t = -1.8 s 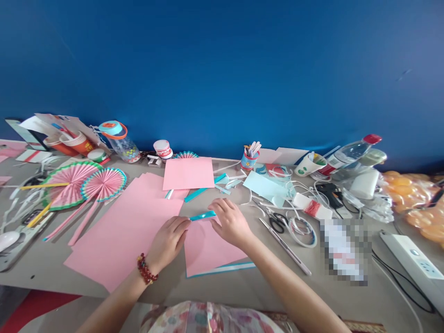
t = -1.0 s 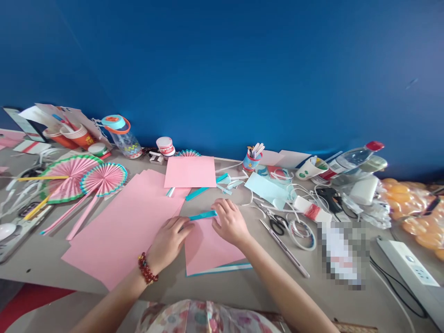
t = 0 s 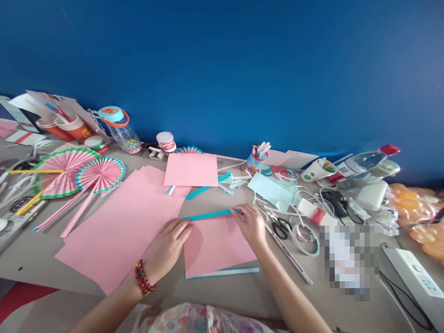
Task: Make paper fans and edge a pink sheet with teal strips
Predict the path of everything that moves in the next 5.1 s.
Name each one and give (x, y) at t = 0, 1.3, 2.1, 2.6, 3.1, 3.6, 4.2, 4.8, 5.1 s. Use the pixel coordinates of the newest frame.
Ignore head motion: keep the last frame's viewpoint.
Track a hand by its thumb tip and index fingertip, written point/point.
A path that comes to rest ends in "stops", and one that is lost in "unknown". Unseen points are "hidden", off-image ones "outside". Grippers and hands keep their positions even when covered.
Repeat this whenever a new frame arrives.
teal paper strip: (210, 215) (211, 203) (211, 204) (214, 205) (212, 207) (212, 207) (224, 231) stops
teal paper strip: (223, 273) (223, 273) (223, 273) (223, 273) (223, 273) (223, 273) (223, 273) (215, 275) (217, 280)
left hand: (181, 235)/(195, 226) (179, 239)/(195, 224) (180, 237)/(194, 224) (200, 232)/(204, 219) (229, 255)/(232, 216) (225, 252)/(228, 216) (187, 238)/(186, 212) (193, 241)/(195, 220) (208, 289)/(204, 276)
right hand: (233, 209)/(232, 211) (234, 209)/(234, 213) (233, 209)/(234, 212) (233, 210)/(235, 208) (241, 209)/(241, 205) (238, 222)/(232, 208) (243, 225)/(240, 209) (248, 278)/(239, 272) (245, 274)/(241, 277)

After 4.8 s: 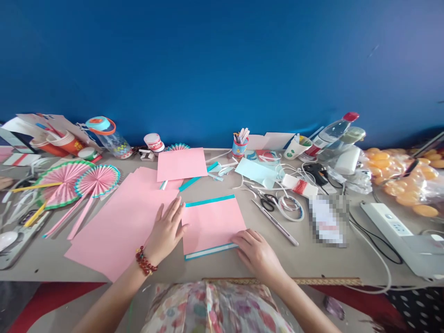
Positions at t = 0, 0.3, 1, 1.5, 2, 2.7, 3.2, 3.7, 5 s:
teal paper strip: (212, 251) (214, 254) (224, 222) (217, 220) (218, 221) (218, 224) (218, 225) (211, 216) (194, 208)
white tape backing strip: hidden hidden hidden hidden (226, 223) hidden hidden (257, 199) hidden
left hand: (188, 224)/(187, 206) (205, 260)/(201, 251) (198, 218)/(197, 227) (213, 221)/(220, 224) (214, 222)/(219, 227) (212, 228)/(219, 233) (213, 228)/(218, 235) (179, 224)/(188, 229) (171, 216)/(180, 220)
right hand: (239, 246)/(231, 243) (237, 244)/(234, 247) (252, 223)/(249, 225) (222, 223)/(215, 220) (225, 223)/(218, 223) (226, 227)/(219, 230) (227, 225)/(220, 230) (280, 195)/(277, 196) (206, 214)/(200, 214)

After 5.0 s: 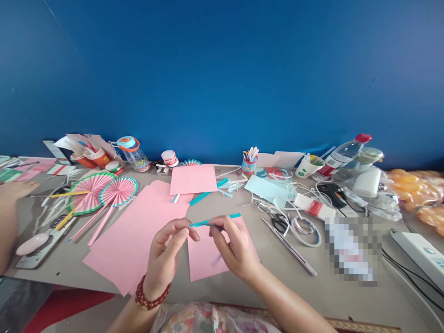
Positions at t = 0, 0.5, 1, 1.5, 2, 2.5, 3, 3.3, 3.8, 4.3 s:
teal paper strip: (205, 223) (210, 224) (228, 260) (219, 237) (228, 253) (227, 241) (223, 251) (222, 252) (223, 255) (223, 257)
left hand: (184, 229)/(192, 233) (194, 228)/(197, 226) (187, 229)/(190, 233) (181, 236)/(182, 240) (194, 253)/(193, 261) (191, 239)/(190, 244) (188, 251)/(186, 258) (187, 253)/(187, 259) (187, 256)/(187, 262) (187, 259)/(187, 265)
right hand: (217, 230)/(211, 229) (224, 230)/(220, 233) (226, 249)/(220, 219) (256, 241)/(254, 241) (267, 249)/(270, 250) (270, 249)/(266, 244) (258, 248)/(258, 248) (258, 250)/(256, 248) (259, 255)/(255, 250) (258, 255)/(254, 250)

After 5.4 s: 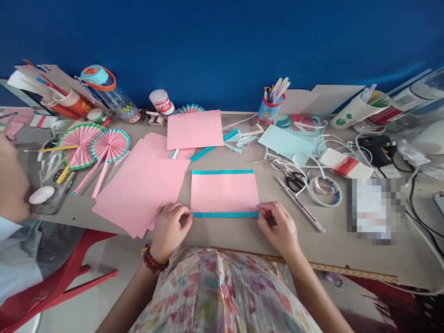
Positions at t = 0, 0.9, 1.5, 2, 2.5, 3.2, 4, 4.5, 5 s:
right hand: (262, 214)/(258, 209) (262, 213)/(257, 209) (262, 214)/(257, 209) (262, 214)/(257, 209) (262, 214)/(256, 209) (260, 214)/(253, 209) (260, 214)/(250, 210) (259, 214)/(249, 209) (259, 214)/(248, 207)

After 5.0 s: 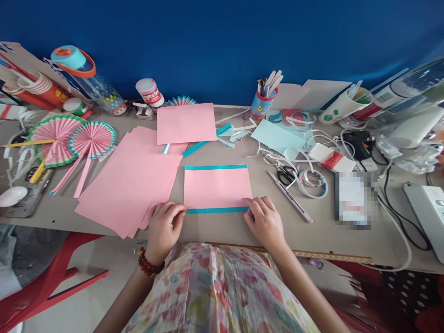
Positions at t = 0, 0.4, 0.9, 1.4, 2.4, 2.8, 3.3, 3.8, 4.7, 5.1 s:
teal paper strip: (216, 166) (216, 166) (216, 166) (216, 166) (216, 166) (216, 166) (198, 166) (208, 167) stops
teal paper strip: (217, 210) (217, 210) (219, 210) (217, 210) (217, 209) (217, 210) (203, 209) (211, 207) stops
pink sheet with teal edging: (217, 188) (217, 188) (217, 188) (217, 188) (217, 188) (217, 188) (201, 187) (210, 188) stops
left hand: (182, 211)/(186, 212) (181, 212)/(184, 212) (210, 248)/(216, 212) (204, 246)/(209, 210) (235, 247)/(249, 209) (236, 250)/(250, 209) (225, 242)/(235, 204) (195, 237)/(200, 204) (198, 230)/(201, 210) (185, 231)/(189, 213)
right hand: (252, 208)/(242, 202) (253, 208)/(245, 199) (254, 208)/(246, 197) (254, 208)/(248, 197) (255, 210)/(255, 198) (258, 222)/(252, 206) (243, 219)/(240, 200) (241, 221)/(236, 202) stops

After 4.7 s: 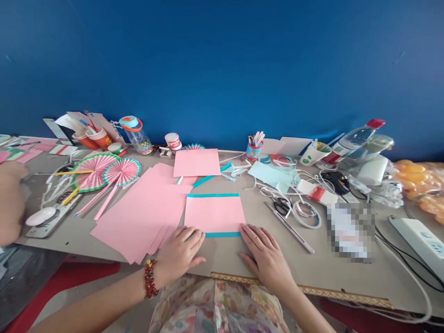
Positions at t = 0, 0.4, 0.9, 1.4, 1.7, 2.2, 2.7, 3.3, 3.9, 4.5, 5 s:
teal paper strip: (213, 195) (213, 195) (213, 195) (213, 195) (213, 195) (220, 199) (224, 196) stops
teal paper strip: (216, 235) (216, 235) (216, 235) (216, 235) (216, 235) (231, 243) (234, 234) stops
pink sheet with teal edging: (214, 215) (214, 215) (214, 215) (214, 215) (214, 215) (225, 219) stops
small plain pink sheet: (197, 163) (197, 163) (197, 163) (197, 163) (197, 163) (197, 163) (197, 163) (200, 162) (170, 115) (215, 150) (217, 151)
left hand: (204, 257)/(207, 236) (193, 257)/(197, 239) (203, 263)/(200, 227) (193, 258)/(186, 226) (204, 260)/(200, 229) (228, 230)/(232, 208) (213, 222)/(213, 198) (193, 173)/(201, 163) (167, 132)/(168, 130) (210, 163)/(219, 160) (215, 178)/(220, 176)
right hand: (244, 251)/(240, 229) (244, 251)/(239, 229) (247, 254)/(244, 232) (247, 254)/(245, 232) (248, 254)/(246, 232) (236, 229)/(237, 205) (237, 229)/(244, 203) (238, 227)/(245, 202) (238, 226)/(242, 202) (237, 228)/(240, 203) (262, 197)/(259, 187)

